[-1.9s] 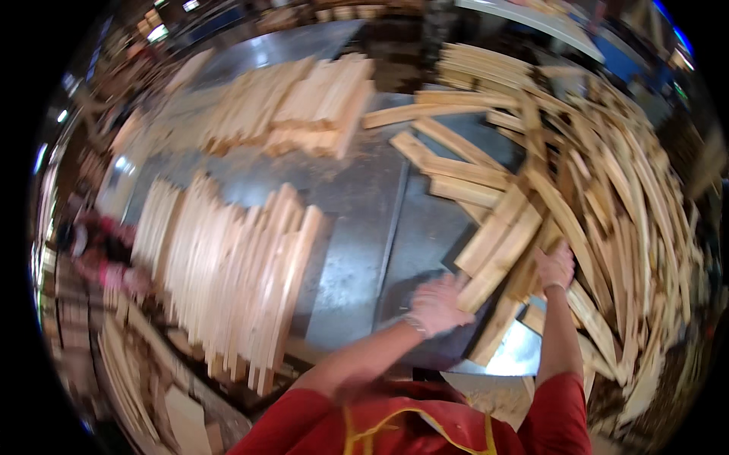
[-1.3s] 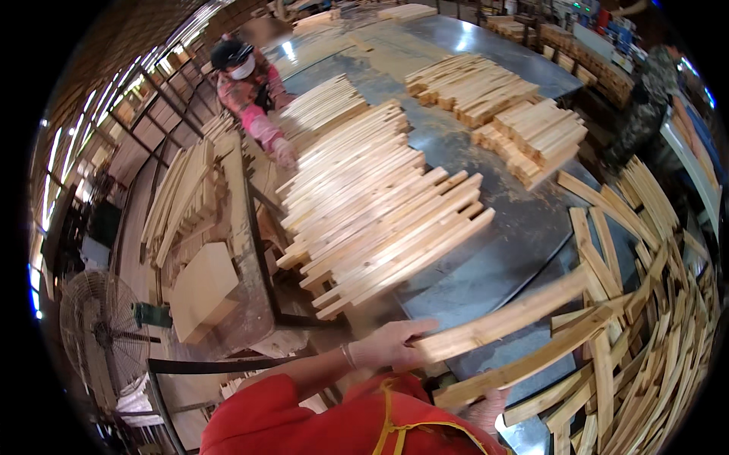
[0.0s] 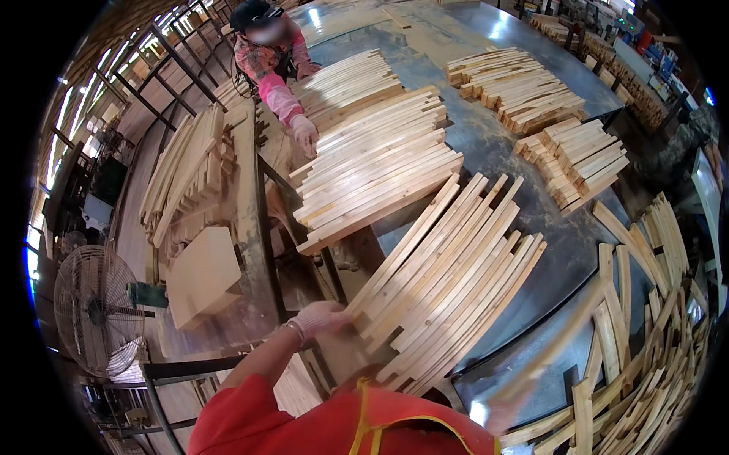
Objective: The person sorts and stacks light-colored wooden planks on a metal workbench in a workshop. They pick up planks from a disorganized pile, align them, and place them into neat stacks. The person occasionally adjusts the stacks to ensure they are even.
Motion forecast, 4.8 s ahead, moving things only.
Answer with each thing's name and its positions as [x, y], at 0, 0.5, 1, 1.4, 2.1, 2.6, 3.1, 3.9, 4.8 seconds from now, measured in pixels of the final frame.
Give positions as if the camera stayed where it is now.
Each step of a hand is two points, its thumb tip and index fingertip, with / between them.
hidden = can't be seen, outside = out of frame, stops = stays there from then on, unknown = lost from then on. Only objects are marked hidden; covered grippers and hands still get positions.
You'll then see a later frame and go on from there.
wide bundle of pale planks: [444, 284] [456, 290] [465, 290] [608, 184] [479, 281] [469, 268] [473, 272] [476, 284] [477, 290]
left hand: [353, 313]/[345, 309] [402, 297]/[384, 289] [447, 252]/[439, 228] [543, 143]/[518, 60] [462, 226]/[478, 197] [420, 226]/[418, 220] [427, 256]/[418, 229] [381, 227]/[385, 199] [364, 251]/[379, 231]
right hand: [521, 359]/[541, 355] [490, 328]/[500, 320] [502, 317]/[508, 316] [648, 297]/[663, 283] [493, 335]/[520, 320] [505, 317]/[518, 311] [493, 309]/[526, 310] [486, 311]/[513, 312] [495, 318]/[514, 317]

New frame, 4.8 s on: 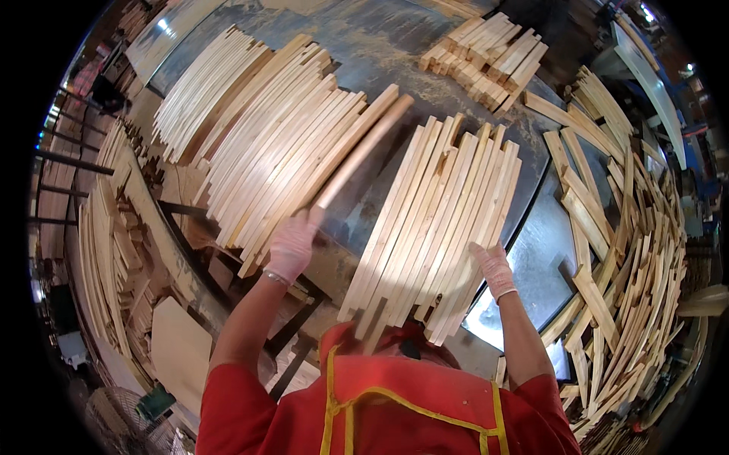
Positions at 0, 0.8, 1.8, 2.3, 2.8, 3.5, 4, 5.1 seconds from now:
wide bundle of pale planks: [439, 225] [400, 199] [411, 188] [370, 192] [340, 160] [346, 121] [335, 136] [335, 136]
pair of pale wooden planks: [575, 123] [575, 123] [575, 123] [575, 123] [575, 123] [575, 123] [575, 123] [525, 136]
tan wooden plank: hidden hidden hidden hidden hidden [637, 206] [631, 196] [602, 190]
left hand: [308, 242]/[313, 215] [357, 221]/[346, 196] [389, 199]/[375, 185] [319, 191]/[290, 178] [289, 174]/[277, 174] [356, 148]/[353, 121] [542, 146]/[550, 128] [510, 162]/[503, 157]
right hand: [470, 246]/[487, 235] [435, 104]/[438, 98] [495, 199]/[484, 188] [411, 237]/[416, 229] [374, 226]/[374, 213] [505, 229]/[504, 227] [607, 233]/[622, 232] [554, 259]/[546, 238]

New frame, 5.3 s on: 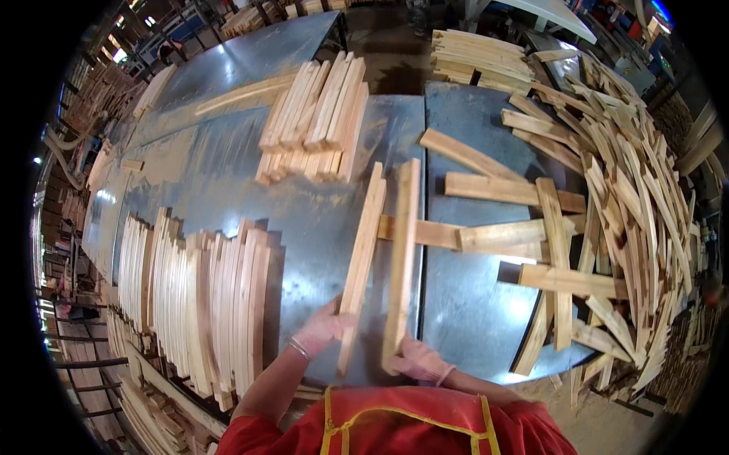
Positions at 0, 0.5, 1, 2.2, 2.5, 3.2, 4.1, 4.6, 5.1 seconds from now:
pair of pale wooden planks: [362, 259] [324, 311] hidden hidden hidden hidden hidden hidden hidden
tan wooden plank: [402, 262] [330, 319] hidden hidden hidden hidden hidden hidden hidden
flat pale wooden plank: [573, 282] [573, 282] [577, 285] [512, 236] [404, 281] hidden hidden hidden hidden
tan wooden plank: [557, 259] [557, 259] [557, 259] [540, 250] [461, 285] [458, 275] [341, 307] hidden hidden
tan wooden plank: hidden hidden hidden hidden hidden [587, 241] [351, 309] hidden hidden
small bunch of pale planks: [484, 238] [484, 238] [484, 238] [484, 238] [484, 238] [484, 238] [454, 227] [356, 283] [321, 292]
left hand: [358, 314]/[356, 297] [316, 343]/[313, 322] [270, 350]/[245, 331] [399, 383]/[396, 351] [392, 357]/[382, 326] [417, 334]/[404, 300] [359, 356]/[363, 339] [362, 349]/[330, 314] [335, 350]/[304, 320]
right hand: [391, 361]/[400, 342] [334, 349]/[331, 340] [556, 305]/[571, 273] [544, 274]/[543, 256] [407, 329]/[406, 320] [564, 275]/[582, 269] [491, 259]/[491, 222] [369, 344]/[375, 325] [347, 361]/[346, 347]

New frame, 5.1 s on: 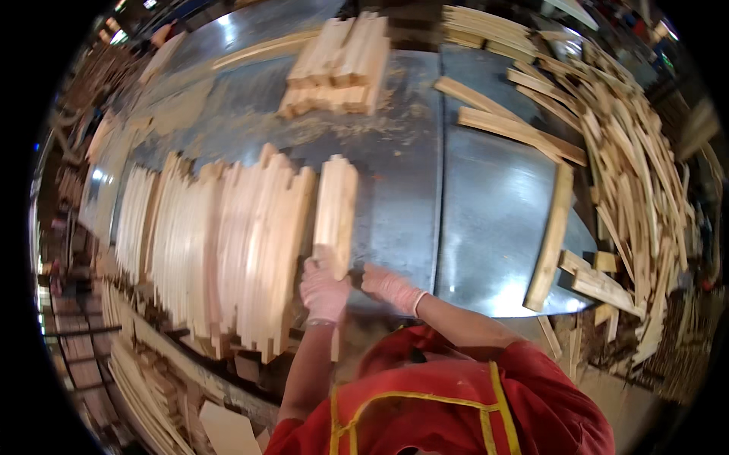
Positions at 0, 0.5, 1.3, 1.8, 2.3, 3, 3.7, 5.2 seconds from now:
yellowish wooden plank: [552, 237] [525, 221] [433, 181] [425, 174] [377, 217] hidden hidden hidden
pair of pale wooden planks: [601, 284] [601, 284] [551, 234] [348, 244] [363, 218] hidden hidden hidden
pair of tan wooden planks: [509, 124] [509, 124] [509, 124] [509, 124] [509, 124] [481, 145] [350, 255] hidden
left hand: [348, 279]/[318, 248] [411, 264]/[395, 224] [416, 232]/[406, 202] [357, 297]/[334, 273] [370, 259]/[343, 249] [425, 272]/[393, 243] [335, 305]/[366, 306] [502, 263]/[501, 252]
right hand: [362, 288]/[360, 277] [519, 233]/[528, 224] [554, 260]/[555, 228] [455, 202]/[461, 168] [402, 315]/[404, 307] [502, 172]/[493, 151] [355, 267]/[355, 264] [595, 239]/[584, 240]

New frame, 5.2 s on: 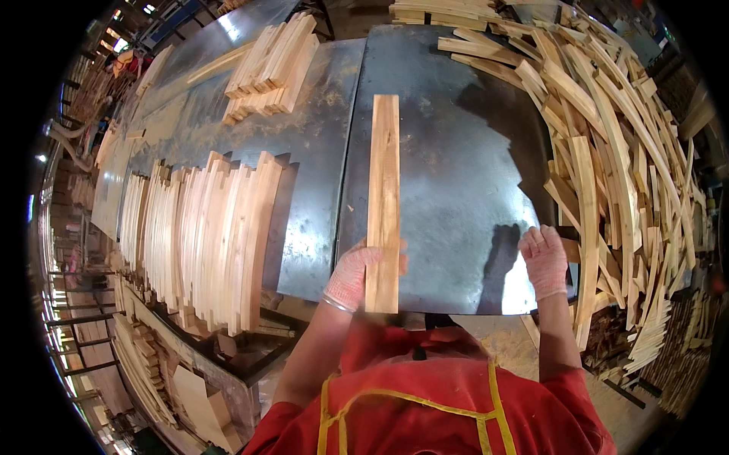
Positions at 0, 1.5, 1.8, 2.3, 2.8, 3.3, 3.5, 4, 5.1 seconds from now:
jumbled armful of planks: [587, 193] [587, 193] [587, 193] [563, 241] [571, 231] [518, 198] [488, 174] [481, 162] [359, 128]
left hand: [381, 250]/[397, 239] [578, 358]/[578, 340] [587, 355]/[585, 350] [615, 336]/[609, 335] [610, 332]/[610, 329] [496, 241]/[508, 242] [441, 194]/[455, 201] [416, 172]/[424, 180] [311, 275]/[295, 249]
right hand: [547, 229]/[535, 229] [649, 328]/[653, 331] [671, 307]/[672, 307] [656, 263]/[651, 255] [643, 282]/[632, 271] [577, 241]/[557, 231] [532, 214]/[512, 209] [495, 206]/[479, 203] [320, 244]/[325, 230]

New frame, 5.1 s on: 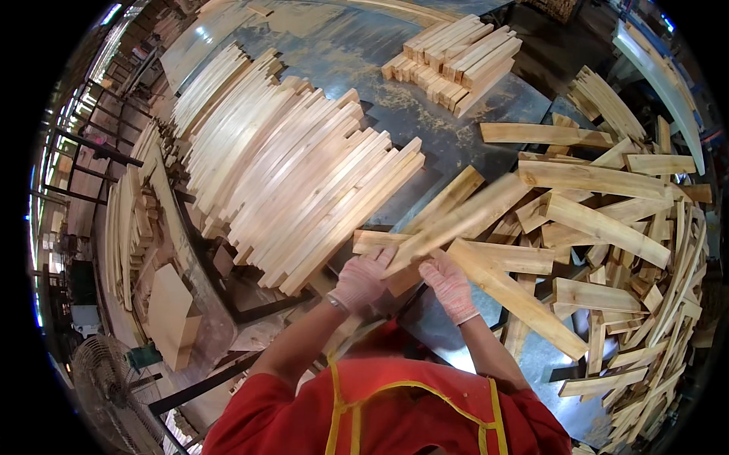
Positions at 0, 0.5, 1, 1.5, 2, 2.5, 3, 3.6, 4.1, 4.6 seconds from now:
pale wooden plank: [458, 223] [371, 215] [371, 206] hidden hidden hidden hidden hidden hidden hidden
tan wooden plank: [518, 298] [482, 256] [434, 242] hidden hidden hidden hidden hidden hidden hidden
flat pale wooden plank: [456, 250] [456, 250] [456, 250] [509, 219] [378, 246] [368, 258] hidden hidden hidden hidden
bundle of pale planks: hidden hidden hidden [334, 219] [334, 219] [332, 235] [371, 230] [434, 40] [360, 231] [350, 228]
left hand: [387, 286]/[385, 251] [325, 278]/[320, 245] [337, 284]/[329, 251] [329, 287]/[325, 262] [344, 318]/[348, 288] [259, 263]/[267, 264] [339, 227]/[330, 224] [359, 140]/[319, 78] [312, 230]/[327, 215] [236, 170]/[227, 150]
right hand: [422, 270]/[428, 256] [486, 285]/[502, 249] [454, 278]/[467, 245] [519, 265]/[537, 235] [421, 225]/[424, 224] [402, 237]/[411, 237] [405, 232]/[429, 233] [469, 154]/[496, 123] [401, 279]/[414, 260] [358, 262]/[397, 254]

